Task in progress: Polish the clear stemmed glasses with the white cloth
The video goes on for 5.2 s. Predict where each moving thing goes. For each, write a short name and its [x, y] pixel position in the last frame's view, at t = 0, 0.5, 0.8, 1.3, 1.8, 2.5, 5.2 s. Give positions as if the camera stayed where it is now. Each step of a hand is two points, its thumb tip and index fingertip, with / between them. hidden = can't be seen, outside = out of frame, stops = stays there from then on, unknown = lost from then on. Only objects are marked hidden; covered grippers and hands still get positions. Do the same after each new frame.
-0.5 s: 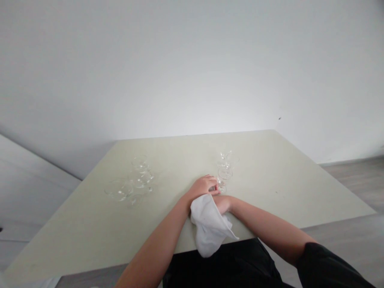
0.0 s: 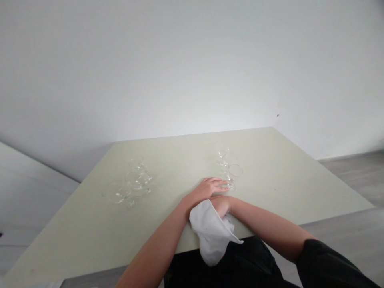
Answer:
white cloth: [211, 230] [211, 228] [211, 227] [211, 226] [211, 226] [198, 188] [198, 188]
clear stemmed glass: [140, 170] [140, 170] [140, 170] [140, 170] [137, 170] [185, 164] [189, 177]
left hand: [224, 199]/[230, 192] [215, 179]/[215, 178] [168, 169]/[159, 169] [161, 172]/[146, 174] [158, 169]/[150, 168] [189, 172]/[184, 178] [172, 166]/[171, 179]
right hand: [202, 184]/[200, 179] [201, 226]/[200, 217] [208, 233]/[195, 227] [208, 232]/[196, 225] [207, 230]/[201, 223] [194, 181]/[191, 178] [191, 182]/[194, 172]

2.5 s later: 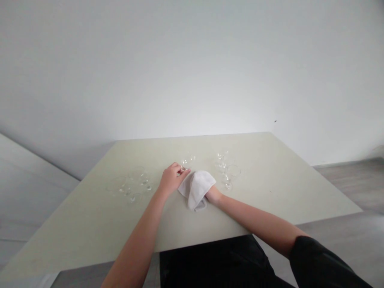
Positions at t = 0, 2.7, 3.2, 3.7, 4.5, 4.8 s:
clear stemmed glass: [187, 163] [189, 176] [192, 174] [193, 175] [191, 173] [189, 175]
left hand: [189, 172]/[184, 177] [173, 165]/[172, 178] [180, 169]/[180, 178] [182, 172]/[181, 178] [177, 165]/[179, 175] [177, 166]/[177, 174]

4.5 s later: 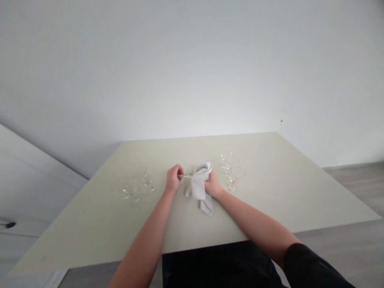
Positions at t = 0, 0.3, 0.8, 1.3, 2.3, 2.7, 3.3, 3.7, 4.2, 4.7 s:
right hand: [195, 180]/[199, 171] [193, 186]/[195, 170] [198, 180]/[194, 170] [199, 177]/[198, 180] [197, 183]/[199, 178] [197, 182]/[199, 179] [196, 184]/[198, 182] stops

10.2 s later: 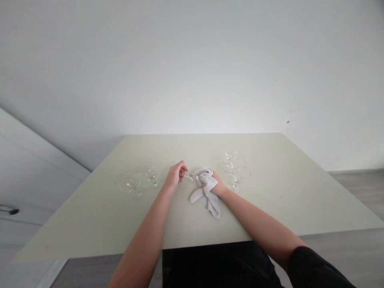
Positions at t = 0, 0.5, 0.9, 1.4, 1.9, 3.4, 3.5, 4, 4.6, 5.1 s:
right hand: [200, 179]/[200, 180] [200, 179]/[200, 180] [200, 179]/[201, 181] [200, 179]/[200, 180] [200, 179]/[200, 181] [199, 180]/[201, 182] [198, 180]/[201, 182] [200, 174]/[200, 174] [201, 175]/[203, 169] [200, 176]/[202, 174]

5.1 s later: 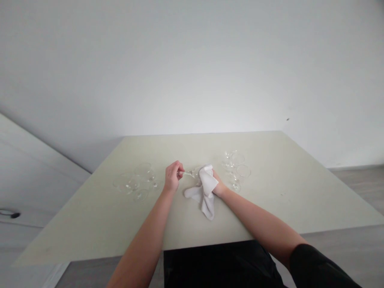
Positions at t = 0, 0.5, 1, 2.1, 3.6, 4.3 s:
right hand: [199, 175]/[202, 174] [195, 184]/[200, 165] [195, 183]/[200, 165] stops

